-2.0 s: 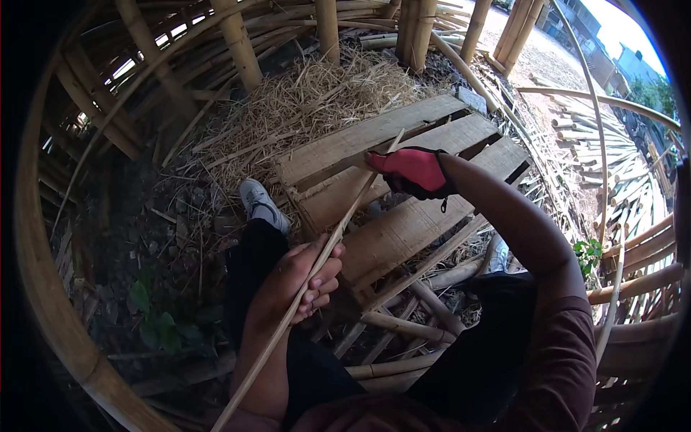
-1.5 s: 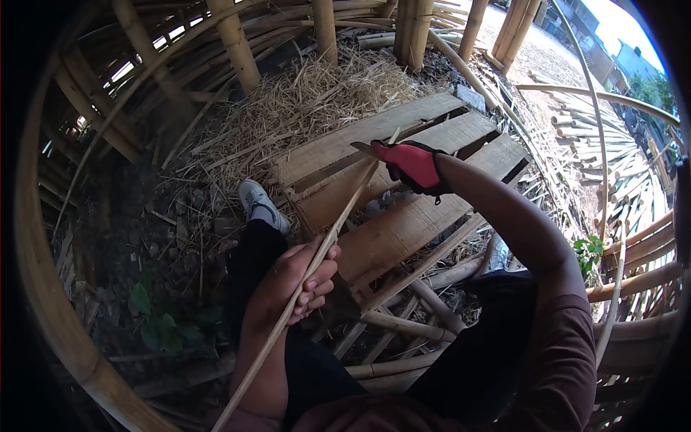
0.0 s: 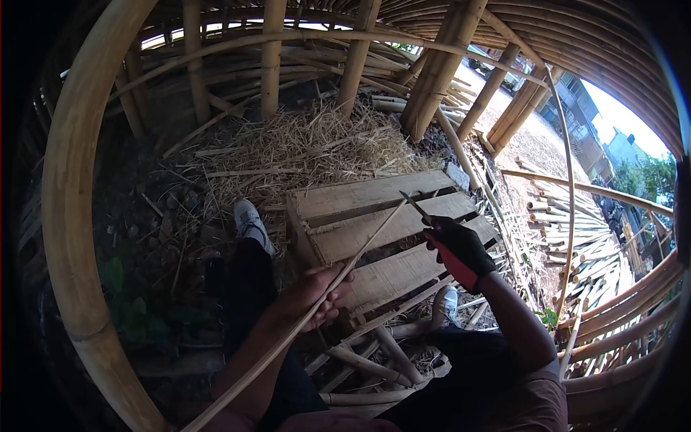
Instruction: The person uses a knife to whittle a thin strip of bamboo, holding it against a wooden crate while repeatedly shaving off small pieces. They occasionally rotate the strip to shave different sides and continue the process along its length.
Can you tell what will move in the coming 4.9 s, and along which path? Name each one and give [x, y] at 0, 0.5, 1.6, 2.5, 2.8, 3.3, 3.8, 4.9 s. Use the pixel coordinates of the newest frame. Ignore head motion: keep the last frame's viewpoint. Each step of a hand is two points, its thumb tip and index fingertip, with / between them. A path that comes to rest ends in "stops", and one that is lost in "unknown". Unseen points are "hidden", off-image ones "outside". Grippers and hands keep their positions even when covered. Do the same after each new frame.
long thin bamboo strip: [329, 292] [315, 284] [347, 296] [339, 300] [330, 298] [332, 302] stops
small knife: [425, 217] [380, 242] [378, 261] [397, 240] [377, 247] [370, 258] [411, 228] [424, 211]
left hand: [342, 262]/[350, 281] [331, 254]/[337, 270] [354, 273]/[351, 300] [350, 274]/[357, 293] [344, 276]/[351, 291] [347, 274]/[352, 293] stops
right hand: [429, 234]/[426, 226] [411, 249]/[394, 233] [400, 270]/[382, 260] [406, 253]/[393, 245] [394, 260]/[380, 255] [387, 262]/[377, 256] [417, 235]/[409, 230] [427, 219]/[425, 214]

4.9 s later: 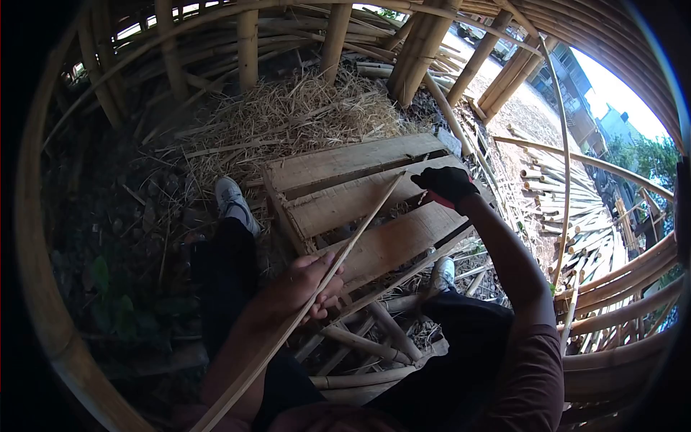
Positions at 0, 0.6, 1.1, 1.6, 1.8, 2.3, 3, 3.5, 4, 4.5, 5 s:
long thin bamboo strip: [321, 286] [314, 283] [305, 281] [322, 282] [324, 283] [329, 290] [331, 291] [326, 289] stops
small knife: [416, 177] [401, 164] [362, 217] [369, 225] [379, 210] [393, 209] [390, 214] [401, 194] [407, 191] [396, 207] [410, 186]
left hand: [335, 250]/[341, 274] [330, 252]/[339, 270] [321, 260]/[329, 266] [333, 255]/[341, 275] [330, 253]/[341, 275] [339, 258]/[343, 283] [339, 260]/[341, 289] [336, 255]/[340, 283] stops
right hand: [419, 185]/[417, 180] [400, 180]/[405, 174] [378, 224]/[357, 219] [386, 233]/[369, 228] [388, 221]/[379, 212] [396, 219]/[395, 214] [398, 221]/[404, 220] [410, 203]/[412, 200] [416, 201]/[421, 198] [408, 209]/[415, 208] [414, 194]/[415, 192]

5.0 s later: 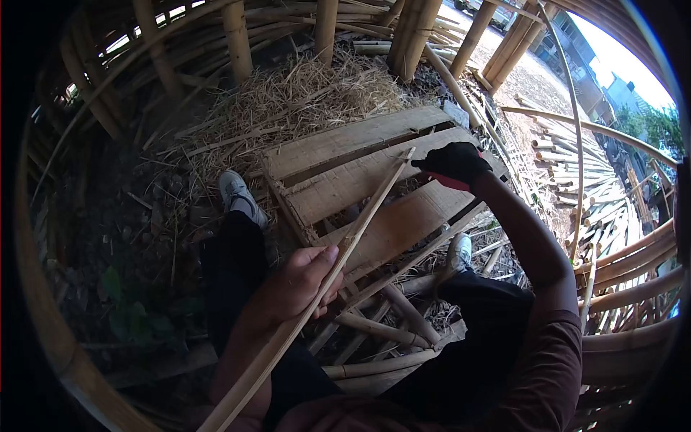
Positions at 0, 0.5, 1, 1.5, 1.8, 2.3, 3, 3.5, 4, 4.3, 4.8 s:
long thin bamboo strip: [329, 278] [327, 278] [328, 277] [327, 276] [324, 276] [326, 275] [327, 268] [294, 258] [324, 246] [328, 246] [322, 259]
small knife: [416, 162] [419, 157] [412, 163] [397, 177] [441, 141] [466, 160] [423, 152] [398, 133] [395, 139] [393, 144] [389, 151]
left hand: [338, 246]/[343, 271] [336, 243]/[343, 270] [336, 243]/[344, 268] [335, 245]/[344, 268] [332, 242]/[343, 267] [333, 243]/[342, 270] [331, 241]/[343, 267] [306, 237]/[320, 242] [320, 236]/[334, 249] [323, 239]/[335, 252] [330, 241]/[339, 258]
right hand: [421, 170]/[421, 168] [424, 162]/[439, 167] [418, 168]/[431, 169] [402, 181]/[415, 182] [441, 149]/[456, 155] [469, 167]/[467, 149] [448, 160]/[437, 151] [416, 151]/[399, 135] [416, 133]/[417, 130] [390, 141]/[396, 160] [380, 145]/[402, 173]

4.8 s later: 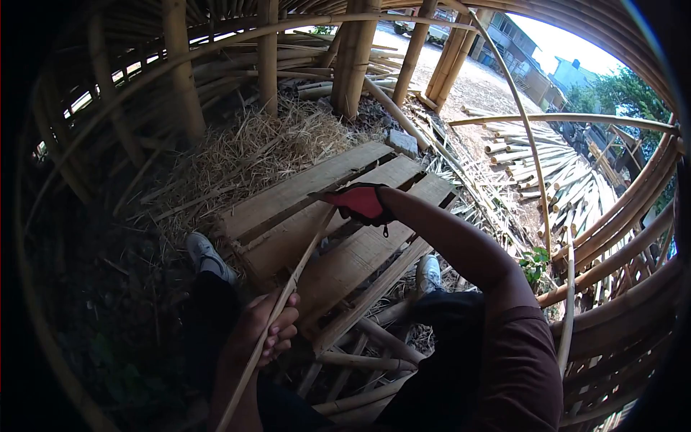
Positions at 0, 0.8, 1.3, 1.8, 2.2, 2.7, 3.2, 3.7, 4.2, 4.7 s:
long thin bamboo strip: [280, 306] [286, 353] [284, 355] [281, 354] [278, 357] [277, 355] [279, 323] [276, 308] [300, 310] [295, 313]
small knife: [326, 198] [328, 204] [329, 203] [331, 205] [330, 204] [331, 204] [341, 198] [345, 194] [328, 247] [352, 213]
left hand: [280, 289]/[291, 303] [200, 312]/[193, 323] [194, 337]/[197, 337] [187, 303]/[175, 288] [200, 313]/[196, 324] [201, 327]/[208, 331] [305, 287]/[301, 302] [280, 272]/[303, 273] [303, 272]/[323, 288] [297, 274]/[316, 289]
right hand: [316, 194]/[343, 215] [321, 212]/[340, 227] [322, 212]/[340, 229] [323, 211]/[340, 230] [324, 212]/[340, 233] [325, 211]/[340, 231] [332, 206]/[339, 224] [350, 206]/[351, 209] [339, 255]/[333, 249] [357, 224]/[360, 222]

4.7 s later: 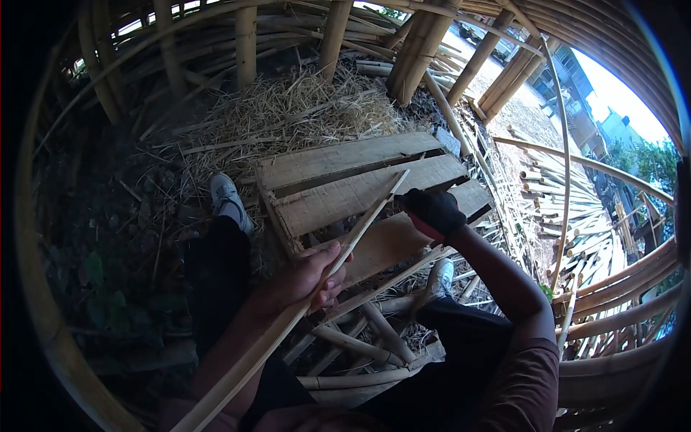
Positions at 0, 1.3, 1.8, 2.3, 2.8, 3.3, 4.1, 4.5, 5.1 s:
small knife: [397, 195] [400, 175] [407, 176] [389, 201] [389, 211] [407, 183] [388, 200] [366, 233] [383, 223]
left hand: [337, 241]/[351, 261] [329, 241]/[344, 261] [333, 242]/[346, 266] [338, 245]/[348, 270] [338, 246]/[348, 272] [337, 246]/[347, 272] [334, 244]/[344, 271] [342, 251]/[345, 279] [341, 251]/[345, 278]
right hand: [399, 208]/[402, 207] [400, 177]/[411, 202] [409, 179]/[422, 200] [396, 202]/[405, 205] [394, 205]/[410, 210] [411, 183]/[426, 192] [390, 202]/[396, 202] [385, 230]/[382, 228] [392, 226]/[386, 219]

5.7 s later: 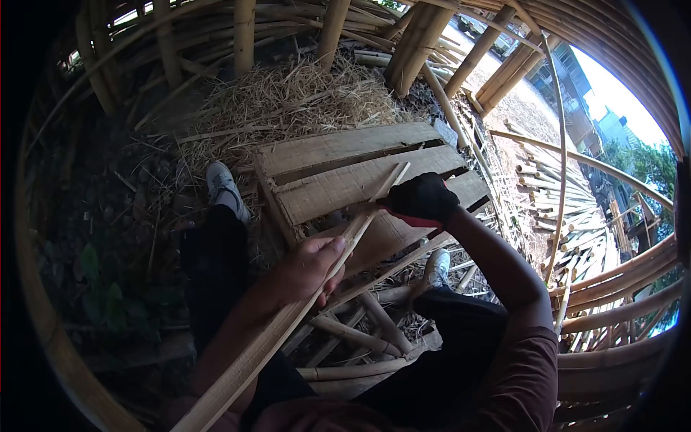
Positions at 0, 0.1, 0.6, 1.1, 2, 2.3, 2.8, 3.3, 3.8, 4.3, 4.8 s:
long thin bamboo strip: [323, 276] [322, 276] [323, 276] [325, 276] [327, 277] [326, 275] [327, 274] [326, 277] [328, 274] [324, 274] [307, 269]
small knife: [382, 203] [397, 176] [401, 185] [406, 177] [403, 188] [449, 174] [363, 225] [379, 218] [393, 207] [451, 174] [422, 162]
left hand: [345, 237]/[350, 263] [344, 233]/[351, 261] [345, 237]/[350, 265] [345, 238]/[349, 265] [350, 235]/[351, 264] [344, 234]/[352, 261] [347, 239]/[345, 268] [347, 243]/[346, 269] [346, 238]/[350, 266] [340, 235]/[350, 260] [329, 230]/[341, 249]
right hand: [388, 204]/[383, 198] [403, 183]/[406, 179] [405, 186]/[414, 192] [410, 177]/[423, 189] [407, 180]/[421, 193] [448, 165]/[456, 182] [381, 234]/[377, 232] [393, 221]/[398, 218] [404, 215]/[406, 211] [452, 176]/[457, 175] [427, 158]/[425, 175]

